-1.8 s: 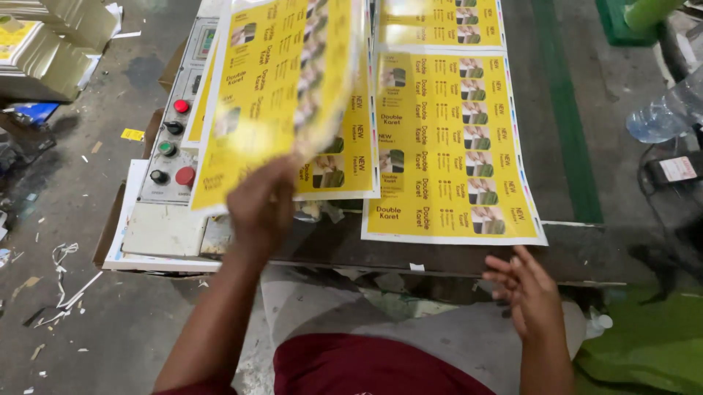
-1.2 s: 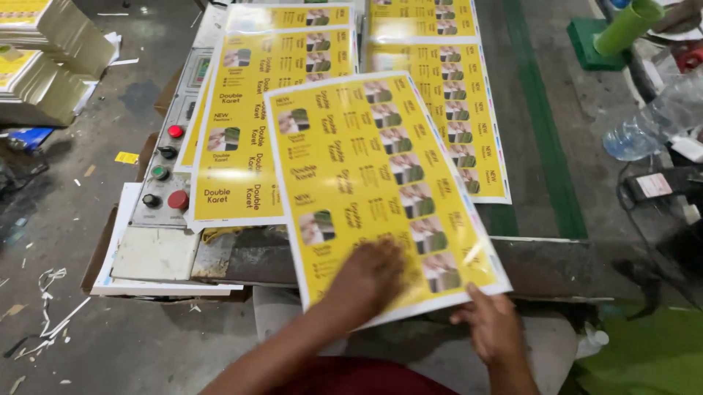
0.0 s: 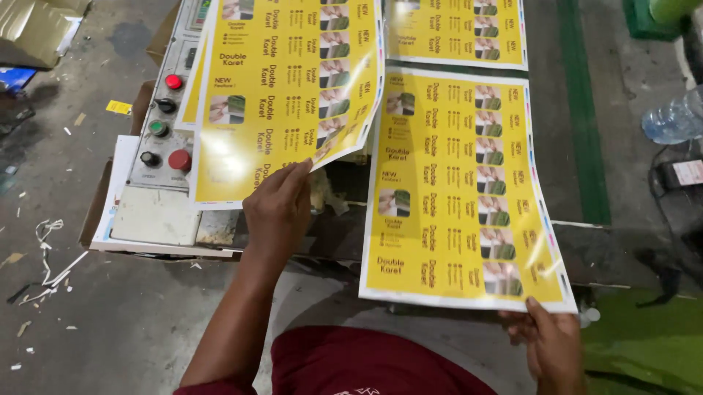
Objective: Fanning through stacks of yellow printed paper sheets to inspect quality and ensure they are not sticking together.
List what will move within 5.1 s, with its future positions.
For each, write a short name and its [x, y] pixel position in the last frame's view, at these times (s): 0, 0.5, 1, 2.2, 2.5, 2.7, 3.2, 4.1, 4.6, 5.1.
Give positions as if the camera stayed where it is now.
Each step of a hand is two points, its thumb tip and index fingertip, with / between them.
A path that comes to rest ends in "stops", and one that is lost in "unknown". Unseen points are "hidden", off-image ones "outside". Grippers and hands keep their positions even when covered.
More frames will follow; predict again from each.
yellow printed sheet: [456, 181] [467, 133] [467, 133] hidden hidden hidden hidden hidden hidden hidden
yellow printed sheet: [286, 88] [337, 137] [449, 184] [472, 173] [506, 138] [506, 138] [506, 138] hidden hidden hidden
yellow printed sheet: hidden [217, 59] [217, 59] [320, 108] [337, 132] [384, 158] [461, 189] [471, 203] [455, 156] [456, 43]
yellow printed sheet: hidden hidden hidden hidden [283, 55] [283, 55] [283, 55] [291, 58] [310, 95] [410, 177]
left hand: [304, 178]/[305, 162] [373, 244]/[374, 233] [389, 220]/[396, 208] [368, 218]/[366, 204] [381, 238]/[387, 228] [437, 286]/[441, 271] [362, 200]/[363, 184] [307, 154]/[307, 145] [330, 185]/[330, 179] [468, 323]/[471, 287]
right hand: [532, 302]/[527, 294] [530, 279]/[547, 256] [507, 294]/[507, 278] [515, 289]/[515, 277] [532, 277]/[530, 258] [496, 302]/[496, 272] [541, 308]/[535, 297] [559, 332]/[552, 321] [534, 277]/[527, 265] [468, 299]/[459, 273]

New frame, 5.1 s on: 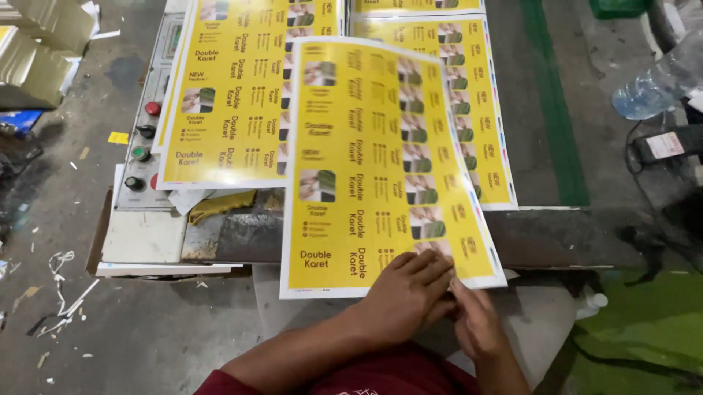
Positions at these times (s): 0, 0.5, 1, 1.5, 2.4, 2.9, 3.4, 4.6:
yellow printed sheet: [379, 165] [460, 200] [464, 205] [438, 168] [423, 30] [423, 30] [423, 30] hidden
yellow printed sheet: [250, 88] [266, 82] [258, 78] [255, 100] [398, 170] [466, 185] [461, 191] [392, 23]
yellow printed sheet: hidden hidden hidden hidden [269, 92] [276, 84] [255, 77] [372, 168]
left hand: [451, 305]/[452, 270] [291, 182]/[291, 157] [276, 155]/[280, 155] [297, 171]/[294, 160] [450, 302]/[453, 266] [303, 196]/[302, 164] [282, 167]/[282, 165] [439, 287]/[440, 269]
right hand: [457, 286]/[447, 262] [547, 310]/[547, 291] [550, 325]/[550, 310] [511, 287]/[506, 276] [453, 284]/[445, 266] [537, 303]/[532, 290] [544, 316]/[533, 310] [446, 281]/[436, 268]

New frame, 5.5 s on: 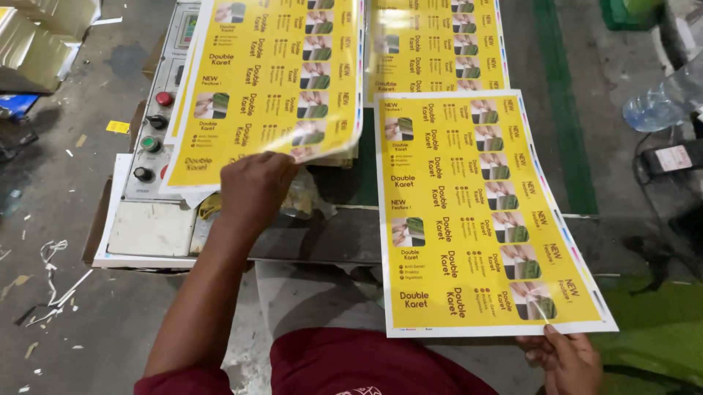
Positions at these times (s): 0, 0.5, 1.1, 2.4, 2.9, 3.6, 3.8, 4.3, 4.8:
yellow printed sheet: [472, 208] [446, 174] [426, 22] [426, 22] [426, 22] hidden hidden hidden hidden
yellow printed sheet: [275, 82] [251, 80] [322, 144] [464, 205] [443, 160] [443, 36] stops
yellow printed sheet: hidden hidden [196, 126] [278, 86] [223, 79] [399, 176] [449, 197] [486, 215] [460, 199]
yellow printed sheet: hidden hidden hidden hidden hidden [282, 110] [282, 110] [310, 97] [252, 104]
left hand: [291, 164]/[285, 168] [262, 171]/[260, 163] [399, 269]/[409, 241] [296, 177]/[289, 171] [239, 162]/[237, 147] [445, 316]/[447, 283] [371, 229]/[376, 222] [293, 172]/[296, 165] [274, 202]/[272, 192]
right hand: [551, 331]/[547, 320] [517, 295]/[512, 288] [459, 290]/[449, 267] [554, 332]/[549, 318] [523, 263]/[519, 260] [472, 290]/[472, 268] [531, 304]/[525, 296] [555, 329]/[550, 319] [530, 316]/[526, 302]

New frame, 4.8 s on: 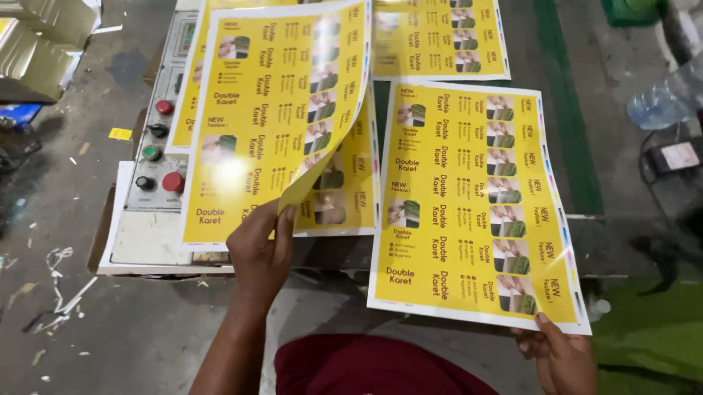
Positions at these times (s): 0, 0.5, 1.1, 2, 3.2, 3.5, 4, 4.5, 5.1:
yellow printed sheet: [472, 203] [445, 157] [461, 78] [461, 78] hidden hidden hidden hidden hidden
yellow printed sheet: [280, 121] [153, 145] [222, 180] [495, 221] [446, 83] [446, 83] [446, 83] [446, 83] hidden
yellow printed sheet: [341, 192] [341, 192] [341, 192] [308, 130] [293, 163] [374, 177] [498, 216] [485, 195] [459, 52]
yellow printed sheet: hidden hidden hidden hidden [180, 94] [180, 94] [285, 76] [297, 85] [275, 117]
left hand: [288, 211]/[287, 201] [254, 224]/[254, 211] [363, 284]/[360, 268] [331, 239]/[330, 210] [375, 274]/[377, 260] [414, 287]/[417, 257] [334, 179]/[300, 135] [303, 151]/[299, 150] [311, 222]/[312, 203]
right hand: [543, 318]/[538, 304] [522, 254]/[522, 243] [451, 279]/[448, 254] [578, 329]/[574, 316] [452, 281]/[447, 258] [473, 278]/[467, 267] [559, 321]/[550, 311] [521, 308]/[508, 304] [512, 247]/[513, 227]

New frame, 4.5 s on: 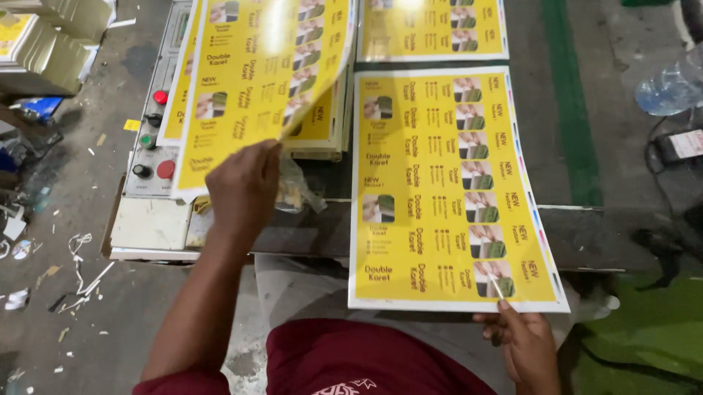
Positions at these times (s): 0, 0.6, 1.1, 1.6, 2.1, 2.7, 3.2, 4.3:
yellow printed sheet: [450, 187] [416, 45] [416, 45] [416, 45] [416, 45] hidden hidden hidden
yellow printed sheet: [264, 82] [261, 111] [333, 154] [449, 198] [444, 191] outside stops
yellow printed sheet: hidden [66, 72] [66, 72] [253, 74] [273, 76] [188, 118] [156, 175] [451, 213]
yellow printed sheet: hidden hidden hidden hidden hidden [149, 93] [149, 93] [251, 108]
left hand: [275, 147]/[271, 146] [282, 216]/[281, 197] [391, 287]/[389, 249] [320, 184]/[286, 140] [276, 147]/[275, 143] [269, 197]/[270, 194] [375, 293]/[374, 259] [277, 172]/[278, 169]
right hand: [506, 305]/[495, 301] [494, 242]/[499, 223] [434, 263]/[427, 255] [537, 315]/[530, 309] [515, 316]/[504, 313] [506, 256]/[508, 240] [425, 275]/[418, 265] [510, 298]/[506, 279]

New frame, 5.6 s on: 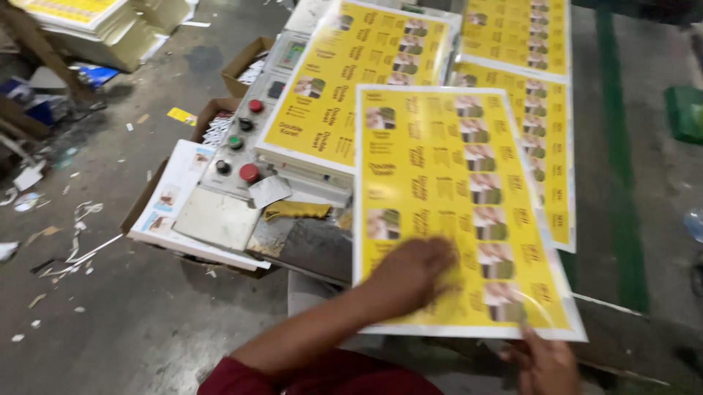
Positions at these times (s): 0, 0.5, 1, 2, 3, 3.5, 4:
yellow printed sheet: [450, 208] [489, 237] [518, 259] [564, 82] [564, 82] [564, 82] hidden
yellow printed sheet: [346, 77] [374, 86] [410, 119] [469, 196] [532, 246] [543, 215] [583, 193]
yellow printed sheet: hidden hidden hidden [386, 60] [403, 81] [456, 105] [552, 186]
left hand: [446, 281]/[450, 248] [390, 201]/[385, 169] [401, 190]/[400, 185] [476, 307]/[486, 291] [377, 161]/[380, 147] [382, 184]/[389, 173] [455, 270]/[467, 256]

